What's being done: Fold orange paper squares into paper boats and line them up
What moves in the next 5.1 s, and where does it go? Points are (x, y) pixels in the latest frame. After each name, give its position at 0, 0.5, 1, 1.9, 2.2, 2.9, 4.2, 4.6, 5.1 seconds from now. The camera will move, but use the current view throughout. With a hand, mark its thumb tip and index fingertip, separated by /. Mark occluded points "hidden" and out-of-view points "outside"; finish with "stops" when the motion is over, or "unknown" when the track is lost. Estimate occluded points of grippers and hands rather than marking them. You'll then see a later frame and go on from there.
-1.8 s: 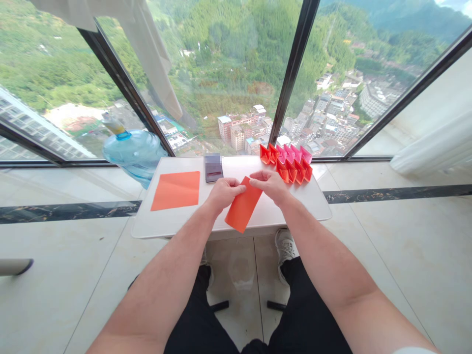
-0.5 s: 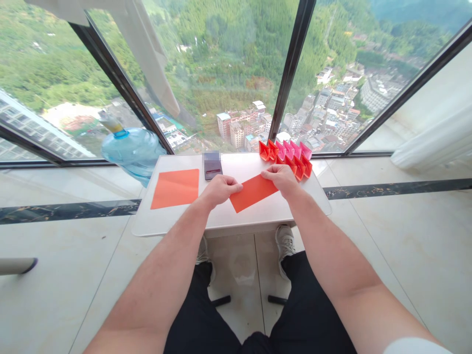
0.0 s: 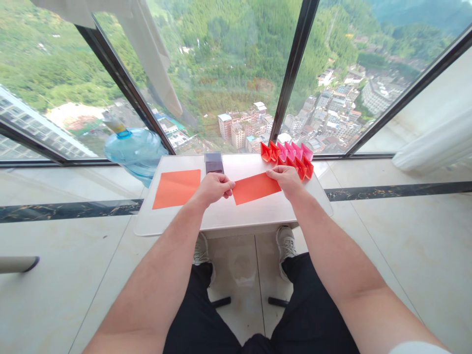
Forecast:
orange origami paper: (256, 188) (249, 202) (249, 204) (249, 205) (248, 205) (249, 205) (249, 201) (248, 197) (246, 192)
left hand: (234, 184)/(230, 190) (243, 200)/(246, 201) (243, 200)/(247, 200) (245, 199)/(249, 199) (244, 200)/(248, 201) (244, 200)/(248, 200) (244, 205)/(247, 196) (244, 201)/(244, 198) (240, 201)/(246, 198)
right hand: (266, 171)/(269, 176) (253, 193)/(251, 187) (258, 195)/(252, 199) (259, 202)/(250, 202) (259, 203)/(250, 203) (258, 203)/(250, 202) (271, 200)/(266, 202) (254, 197)/(246, 195) (249, 195)/(244, 190)

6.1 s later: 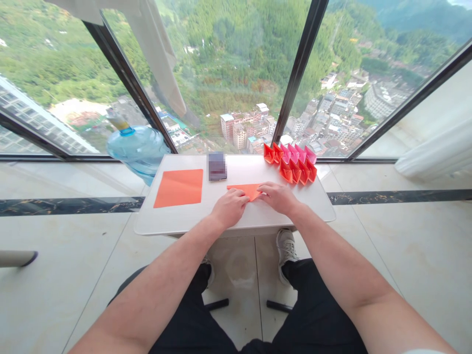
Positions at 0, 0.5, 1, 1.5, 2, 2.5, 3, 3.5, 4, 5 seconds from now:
left hand: (246, 202)/(251, 203) (249, 207)/(256, 203) (249, 207)/(260, 197) (250, 208)/(259, 199) (250, 208)/(259, 200) (249, 210)/(260, 199) (249, 209)/(259, 202) (249, 209)/(259, 200) stops
right hand: (262, 195)/(258, 193) (263, 188)/(263, 191) (259, 190)/(260, 191) (259, 189)/(260, 191) (260, 189)/(260, 191) (259, 191)/(261, 190) (269, 188)/(274, 188) (267, 188)/(267, 189) (262, 195)/(262, 192) (261, 192)/(259, 187)

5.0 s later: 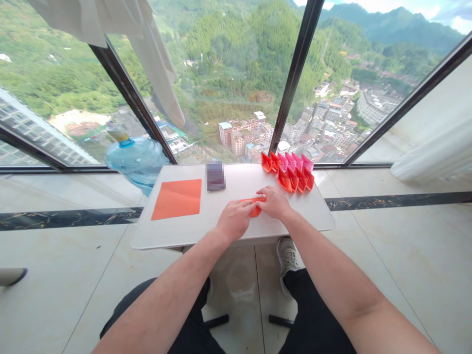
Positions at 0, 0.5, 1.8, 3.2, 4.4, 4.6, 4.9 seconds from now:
left hand: (249, 212)/(257, 207) (243, 211)/(240, 205) (237, 208)/(241, 208) (239, 218)/(247, 209) (255, 217)/(253, 209) (255, 217)/(254, 209) (256, 222)/(255, 208)
right hand: (260, 201)/(258, 195) (255, 207)/(254, 201) (252, 206)/(250, 206) (263, 210)/(254, 210) (269, 205)/(264, 205) (262, 210)/(257, 205) (259, 213)/(256, 210)

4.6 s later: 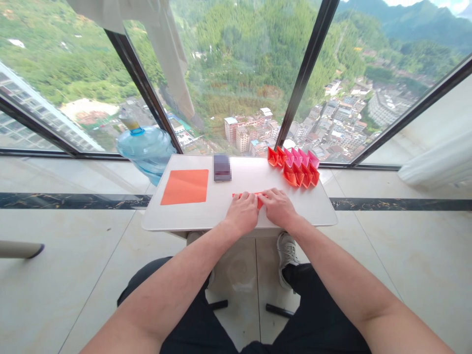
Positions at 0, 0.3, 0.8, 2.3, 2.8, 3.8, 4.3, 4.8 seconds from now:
orange origami paper: (258, 201) (256, 199) (255, 199) (254, 200) (255, 195) (253, 206) stops
left hand: (259, 208)/(258, 201) (259, 213)/(259, 200) (264, 214)/(257, 198) (263, 215)/(254, 198) (257, 203)/(255, 202) (242, 196)/(247, 192) (235, 197)/(239, 199) (234, 197)/(236, 202)
right hand: (266, 202)/(261, 198) (263, 205)/(260, 203) (262, 206)/(257, 197) (272, 202)/(270, 196) (267, 197)/(263, 190) (259, 203)/(254, 201) (261, 197)/(259, 198) (263, 197)/(258, 198)

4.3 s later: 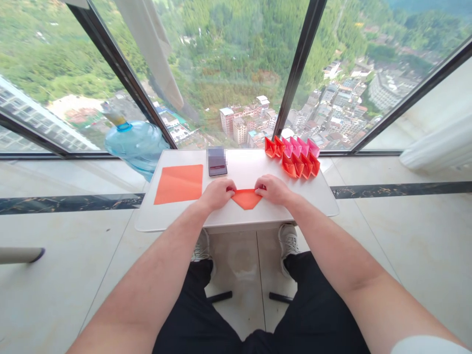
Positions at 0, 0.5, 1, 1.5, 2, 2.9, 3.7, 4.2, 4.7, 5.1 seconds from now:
left hand: (232, 192)/(236, 193) (230, 192)/(233, 197) (237, 199)/(238, 192) (242, 200)/(249, 195) (242, 200)/(249, 197) (241, 203)/(245, 202) (255, 215)/(246, 197) (257, 216)/(248, 194) (253, 210)/(248, 193) (253, 209)/(250, 192)
right hand: (259, 190)/(257, 192) (261, 191)/(255, 192) (263, 194)/(253, 195) (262, 195)/(252, 195) (262, 195)/(252, 196) (259, 198)/(256, 200) (254, 204)/(252, 201) (258, 204)/(256, 198) (265, 202)/(266, 196) (262, 202)/(259, 191)

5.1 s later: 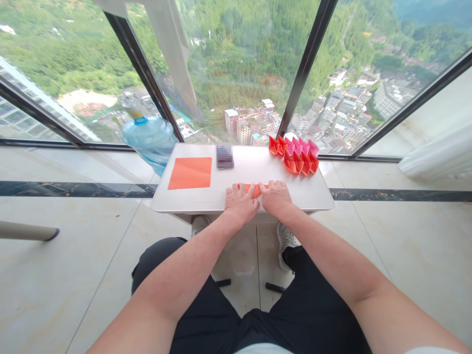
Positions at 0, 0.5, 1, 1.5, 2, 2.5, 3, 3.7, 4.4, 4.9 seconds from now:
orange origami paper: (255, 191) (252, 189) (253, 188) (251, 164) (254, 168) (253, 170) (253, 170) (255, 177) (253, 167) (253, 168)
left hand: (256, 199)/(253, 184) (256, 200)/(234, 184) (248, 193)/(244, 181) (257, 162)/(248, 168) (259, 164)/(252, 165) (258, 166)/(254, 161) (259, 167)/(254, 162) (255, 174)/(256, 168) (245, 157)/(251, 155) (254, 166)/(251, 159)
right hand: (264, 194)/(262, 184) (269, 194)/(269, 188) (260, 182)/(259, 182) (255, 171)/(259, 172) (252, 171)/(257, 173) (252, 172)/(257, 171) (253, 172)/(257, 172) (259, 172)/(255, 169) (262, 169)/(254, 159) (254, 174)/(253, 163)

